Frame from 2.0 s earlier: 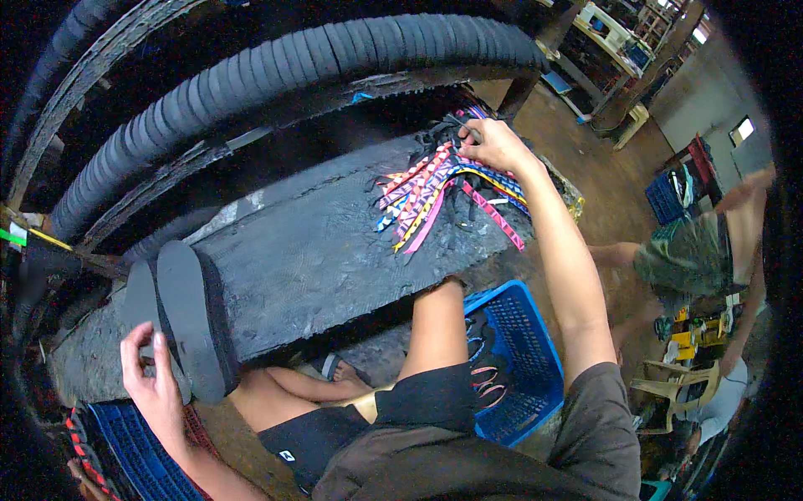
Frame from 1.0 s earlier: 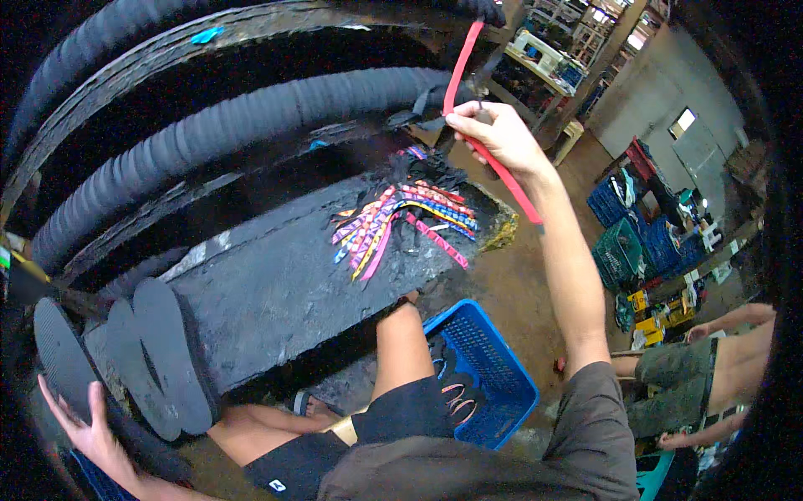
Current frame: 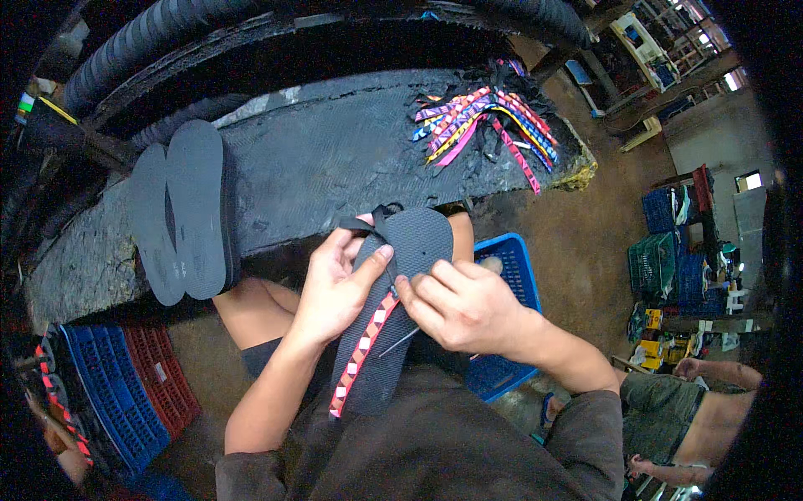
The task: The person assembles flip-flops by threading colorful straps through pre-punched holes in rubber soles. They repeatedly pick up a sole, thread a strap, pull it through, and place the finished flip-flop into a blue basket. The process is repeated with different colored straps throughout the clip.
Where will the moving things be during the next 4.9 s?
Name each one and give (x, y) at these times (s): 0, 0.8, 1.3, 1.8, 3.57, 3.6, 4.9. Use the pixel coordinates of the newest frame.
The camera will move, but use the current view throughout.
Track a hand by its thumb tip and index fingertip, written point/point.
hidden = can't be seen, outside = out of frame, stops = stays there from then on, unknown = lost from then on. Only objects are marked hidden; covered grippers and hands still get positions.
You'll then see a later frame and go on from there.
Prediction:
black rubber flip-flop sole: (391, 307) (373, 298) (373, 308) (351, 291) (317, 229) (304, 236) (310, 350)
red patterned strap: (391, 298) (392, 316) (384, 322) (374, 358) (340, 350) (340, 349) (350, 369)
wooden-handled metal awl: (408, 336) (427, 236) (422, 232) (418, 331) hidden hidden (365, 343)
left hand: (387, 251)/(384, 227) (380, 282)/(358, 232) (380, 286)/(359, 232) (307, 290)/(340, 243) (325, 250)/(316, 234) (325, 252)/(314, 236) (257, 388)/(284, 322)
right hand: (425, 311)/(414, 287) (386, 251)/(386, 236) (382, 251)/(380, 240) (381, 323)/(382, 304) (331, 286)/(331, 274) (338, 293)/(336, 280) (340, 357)/(352, 338)

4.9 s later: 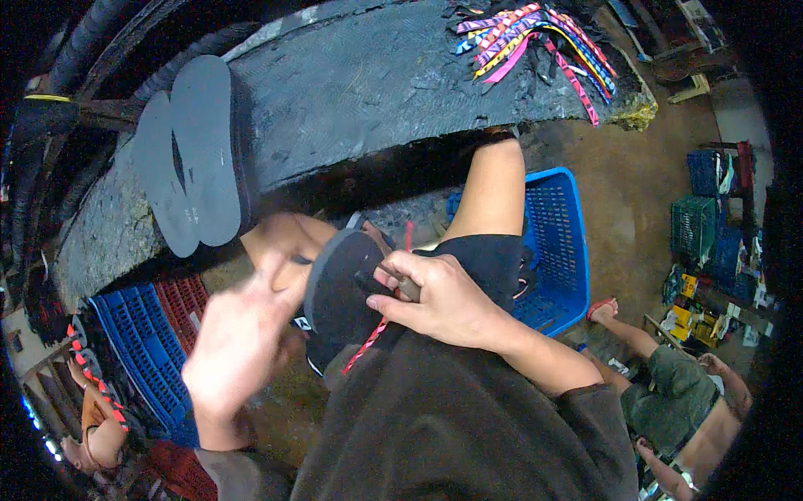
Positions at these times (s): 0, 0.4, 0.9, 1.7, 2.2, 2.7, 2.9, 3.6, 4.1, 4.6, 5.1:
black rubber flip-flop sole: (341, 294) (390, 265) (384, 272) (398, 259) (394, 251) (380, 162) (376, 166) (338, 145) (353, 114) (372, 148) (486, 140)
red patterned strap: (386, 316) (417, 319) (480, 238) (452, 253) (422, 265) (367, 78) (364, 98) (341, 91) (370, 88) (375, 87) (533, 75)
wooden-handled metal awl: (404, 286) (421, 271) (436, 289) (458, 212) (453, 214) (491, 165) (476, 162) (388, 182) (427, 194) (469, 209) (489, 204)
left hand: (282, 340)/(310, 264) (364, 267)/(397, 239) (364, 260)/(380, 235) (389, 221)/(378, 232) (400, 275)/(382, 235) (365, 197)/(378, 144) (396, 206)/(361, 154) (363, 170)/(327, 149) (355, 164)/(336, 144) (381, 178)/(351, 151) (481, 200)/(441, 139)
right hand: (375, 302)/(389, 279) (400, 288)/(419, 283) (442, 282)/(452, 265) (426, 226)/(416, 219) (413, 253)/(427, 243) (432, 192)/(426, 151) (423, 177)/(430, 152) (406, 210)/(400, 179) (384, 204)/(391, 198) (426, 213)/(449, 197) (489, 205)/(457, 160)

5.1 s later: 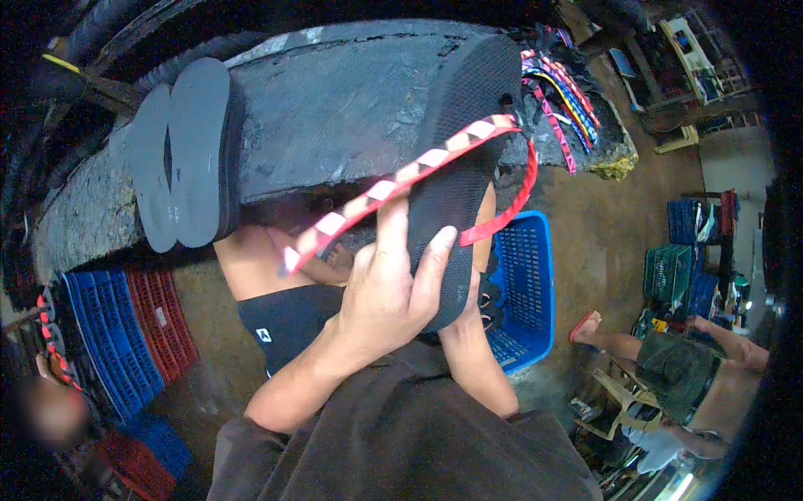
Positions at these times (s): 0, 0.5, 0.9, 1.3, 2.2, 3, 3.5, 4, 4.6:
black rubber flip-flop sole: (458, 182) (452, 169) (437, 171) (442, 157) (368, 150) (444, 178) (451, 150) (465, 181) (462, 163)
red patterned strap: (512, 123) (501, 95) (445, 107) (452, 92) (357, 118) (488, 87) (477, 55) (500, 94) (488, 96)
wooden-handled metal awl: (455, 242) (475, 239) (494, 236) (502, 220) (381, 219) hidden hidden hidden (483, 221)
left hand: (445, 238)/(414, 176) (439, 224)/(421, 180) (376, 176)/(365, 164) (383, 207)/(376, 187) (369, 203)/(366, 200) (367, 221)/(382, 193) (368, 205)/(383, 174) (388, 207)/(409, 191) (380, 193)/(398, 173)
right hand: (454, 243)/(430, 197) (453, 231)/(434, 205) (442, 214)/(448, 220) (454, 199)/(452, 193) (389, 253)/(396, 232) (410, 229)/(407, 188) (432, 216)/(407, 196) (419, 237)/(427, 198) (419, 223)/(435, 181)

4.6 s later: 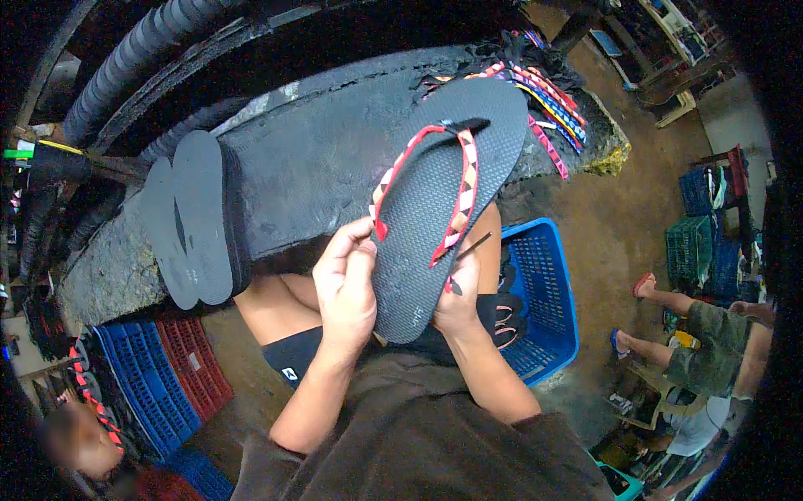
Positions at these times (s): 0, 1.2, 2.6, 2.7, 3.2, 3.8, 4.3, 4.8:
black rubber flip-flop sole: (439, 200) (362, 188) (465, 272) (471, 267) (531, 230) hidden hidden hidden
red patterned strap: (452, 129) (328, 166) (471, 267) (474, 265) (538, 223) hidden hidden hidden
black rubber flip-flop sole: (163, 235) (163, 235) hidden hidden (187, 173) (141, 239) (470, 305) (368, 309)
red patterned strap: hidden hidden hidden hidden hidden (553, 16) (500, 62) (390, 302)
wooden-handled metal awl: (469, 250) (447, 281) (427, 282) (432, 281) hidden hidden hidden (439, 276)
left hand: (367, 241)/(381, 220) (341, 233)/(363, 225) (501, 300)/(506, 286) (500, 301)/(505, 289) (215, 185)/(178, 163) (125, 254)/(106, 177) (502, 206)/(518, 164) (378, 247)/(357, 203)
right hand: (407, 263)/(420, 218) (438, 298)/(442, 268) (444, 264)/(441, 277) (446, 266)/(446, 278) (561, 149)/(565, 140) (551, 25)/(555, 33) (533, 120)/(518, 89) (393, 278)/(402, 246)

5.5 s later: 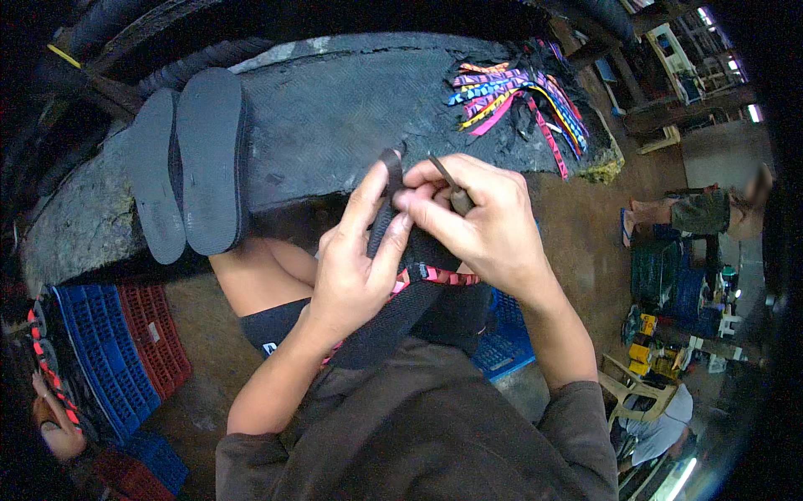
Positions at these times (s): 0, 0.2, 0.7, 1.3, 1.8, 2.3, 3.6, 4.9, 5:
black rubber flip-flop sole: (391, 288) (400, 269) (405, 264) (418, 226) (388, 243) (367, 193) (381, 261) (388, 274) (387, 273)
red patterned strap: (417, 272) (412, 273) (410, 274) (419, 286) (379, 270) hidden (391, 292) (429, 338) (433, 337)
wooden-handled metal awl: (457, 195) (460, 185) (455, 172) (491, 245) hidden hidden hidden (414, 303) (418, 304)
left hand: (405, 221)/(384, 166) (401, 221)/(376, 162) (399, 230)/(374, 157) (377, 228)/(404, 194) (373, 209)/(368, 199) (373, 218)/(365, 205) (367, 305)/(366, 264) (356, 289)/(375, 267) (352, 291)/(374, 268)
right hand: (414, 207)/(420, 178) (410, 193)/(411, 178) (407, 190)/(406, 178) (438, 230)/(443, 216) (394, 254)/(396, 209) (365, 228)/(373, 228) (390, 302)/(401, 278) (418, 312)/(436, 304) (421, 313)/(439, 302)

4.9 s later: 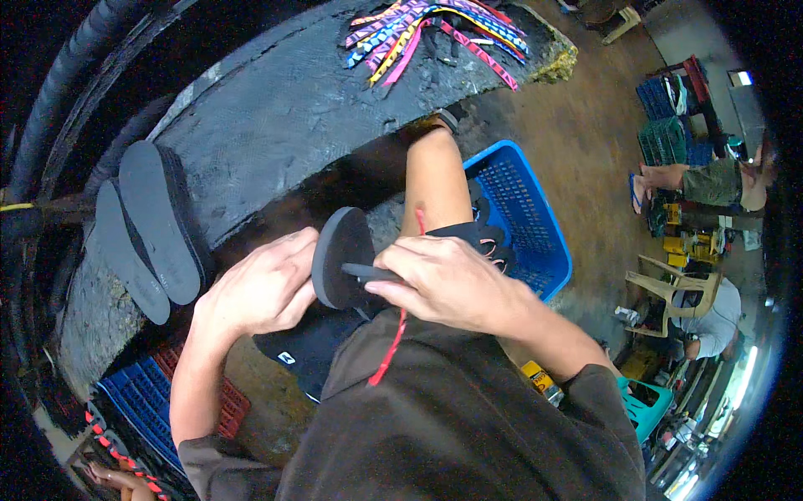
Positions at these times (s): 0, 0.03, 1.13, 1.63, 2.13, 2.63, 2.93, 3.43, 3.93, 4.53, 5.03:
black rubber flip-flop sole: (344, 261) (341, 261) (339, 283) (282, 228) (263, 183) (267, 172) (273, 170) (372, 137) (334, 140) (316, 144) (320, 154)
red patterned strap: (404, 313) (407, 311) (379, 262) (241, 227) (236, 146) (270, 140) (266, 137) (363, 54) (290, 92) (281, 108) (268, 127)
wooden-handled metal awl: (374, 283) (376, 283) (375, 220) (355, 251) (349, 172) (323, 203) (328, 213) (363, 193) (409, 169) (379, 196) (359, 214)
left hand: (316, 287)/(330, 258) (312, 291)/(327, 260) (322, 260)/(320, 246) (291, 264)/(300, 237) (298, 204)/(270, 180) (299, 198)/(273, 185) (289, 197)/(265, 187) (378, 179)/(351, 157) (269, 162)/(261, 162) (310, 197)/(316, 185) (318, 192)/(315, 193)
right hand: (379, 291)/(399, 276) (382, 291)/(399, 274) (353, 255)/(345, 253) (323, 276)/(325, 261) (317, 185)/(326, 152) (339, 219)/(337, 196) (345, 230)/(350, 215) (382, 209)/(361, 189) (358, 169)/(359, 168) (349, 174)/(357, 154) (369, 236)/(365, 205)

